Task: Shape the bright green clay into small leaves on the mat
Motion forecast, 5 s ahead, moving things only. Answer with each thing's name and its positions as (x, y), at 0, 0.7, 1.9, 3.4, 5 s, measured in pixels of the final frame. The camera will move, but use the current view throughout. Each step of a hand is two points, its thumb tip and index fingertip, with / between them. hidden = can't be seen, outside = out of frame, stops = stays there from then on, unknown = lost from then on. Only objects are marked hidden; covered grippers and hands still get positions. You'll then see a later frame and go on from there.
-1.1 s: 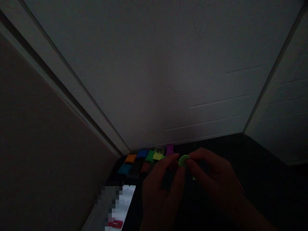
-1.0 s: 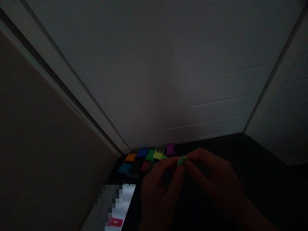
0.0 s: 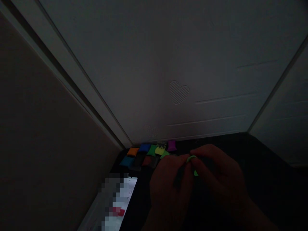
flattened bright green clay piece: (192, 159) (191, 158) (186, 158) (189, 157) (202, 182)
left hand: (188, 167)/(191, 160) (187, 168)/(191, 159) (179, 162)/(181, 157) (182, 164)/(183, 157) (194, 186)/(190, 182)
right hand: (195, 163)/(192, 157) (193, 163)/(188, 158) (192, 167)/(188, 163) (197, 165)/(193, 157) (207, 186)/(210, 178)

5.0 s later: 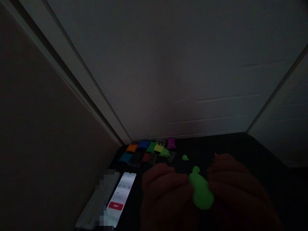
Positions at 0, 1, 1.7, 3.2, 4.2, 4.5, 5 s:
flattened bright green clay piece: (202, 192) (203, 179) (194, 165) (195, 164) (204, 168) (204, 166) (202, 168)
left hand: (193, 194)/(190, 191) (196, 185)/(198, 181) (188, 173)/(190, 163) (187, 171)/(188, 162) (195, 180)/(200, 165) (193, 174)/(201, 164) (191, 175)/(197, 164)
right hand: (207, 196)/(211, 190) (207, 180)/(208, 168) (197, 170)/(195, 163) (196, 169)/(193, 163) (203, 167)/(202, 165) stops

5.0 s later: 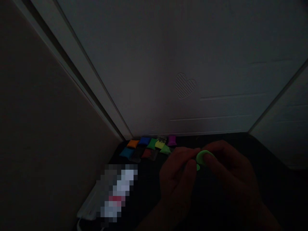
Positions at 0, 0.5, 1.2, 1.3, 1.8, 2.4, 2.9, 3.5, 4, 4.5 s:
flattened bright green clay piece: (205, 157) (204, 158) (206, 157) (206, 156) (206, 157) (205, 158) (205, 159) (202, 155) (205, 167) (206, 171)
left hand: (194, 164)/(200, 153) (192, 162)/(200, 153) (195, 160)/(200, 153) (195, 159)/(199, 154) (191, 159)/(197, 153) (192, 156)/(198, 157) (191, 156)/(195, 158) (192, 163)/(196, 156) (192, 172)/(198, 167) (195, 177)/(199, 178)
right hand: (204, 157)/(202, 155) (202, 157)/(202, 156) (205, 160)/(203, 157) (206, 159)/(204, 155) (205, 159)/(202, 156) (203, 160)/(202, 158) (203, 161)/(200, 158) (202, 161)/(198, 153) (205, 173)/(200, 164) (206, 175)/(198, 170)

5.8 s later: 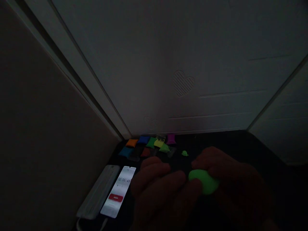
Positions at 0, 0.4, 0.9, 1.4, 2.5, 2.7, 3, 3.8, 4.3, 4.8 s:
flattened bright green clay piece: (203, 182) (202, 179) (193, 160) (194, 158) (194, 159) (193, 159) (192, 161) (189, 163) (185, 164) (192, 158)
left hand: (190, 185)/(197, 190) (191, 182)/(198, 186) (186, 160)/(177, 145) (188, 164)/(189, 156) (190, 166)/(194, 157) (189, 165)/(193, 155) (190, 166)/(195, 158) (190, 166)/(195, 159) (192, 167)/(197, 162) (185, 161)/(185, 152)
right hand: (212, 188)/(209, 174) (209, 185)/(209, 173) (198, 173)/(197, 154) (198, 169)/(194, 157) (199, 167)/(196, 154) (199, 167)/(196, 154) (199, 169)/(196, 154) (197, 170)/(193, 154) (196, 172)/(190, 153) (197, 163)/(195, 147)

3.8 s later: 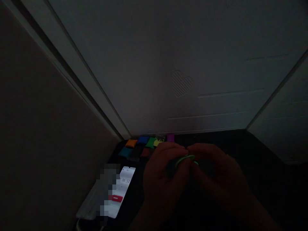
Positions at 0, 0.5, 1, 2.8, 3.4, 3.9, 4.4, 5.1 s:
flattened bright green clay piece: (184, 159) (181, 161) (188, 155) (193, 169) (193, 168) (194, 168) (193, 169) (187, 156)
left hand: (185, 162)/(190, 155) (187, 163)/(192, 158) (181, 158)/(181, 149) (193, 172)/(191, 163) (194, 173)/(194, 164) (197, 174)/(198, 163) (198, 175)/(201, 163) (187, 155)/(179, 154)
right hand: (192, 167)/(188, 151) (191, 168)/(185, 150) (192, 160)/(190, 144) (204, 175)/(200, 170) (202, 175)/(199, 170) (201, 174)/(199, 170) (201, 172)/(197, 171) (199, 163)/(193, 153)

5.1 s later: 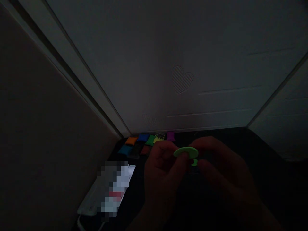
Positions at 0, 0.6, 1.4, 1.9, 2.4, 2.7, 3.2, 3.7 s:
flattened bright green clay piece: (186, 153) (188, 151) (190, 157) (191, 156) (193, 158) (197, 162) stops
left hand: (186, 152)/(178, 151) (185, 160)/(186, 151) (186, 164)/(189, 154) (184, 163)/(189, 154) (185, 168)/(191, 158) (189, 172)/(195, 160) (191, 171)/(197, 166) (191, 171)/(195, 163)
right hand: (200, 161)/(193, 150) (195, 158)/(192, 149) (197, 164)/(195, 155) (197, 164)/(193, 155) (198, 166)/(195, 159) (203, 169)/(200, 161) (204, 170)/(202, 164) (204, 171)/(202, 163)

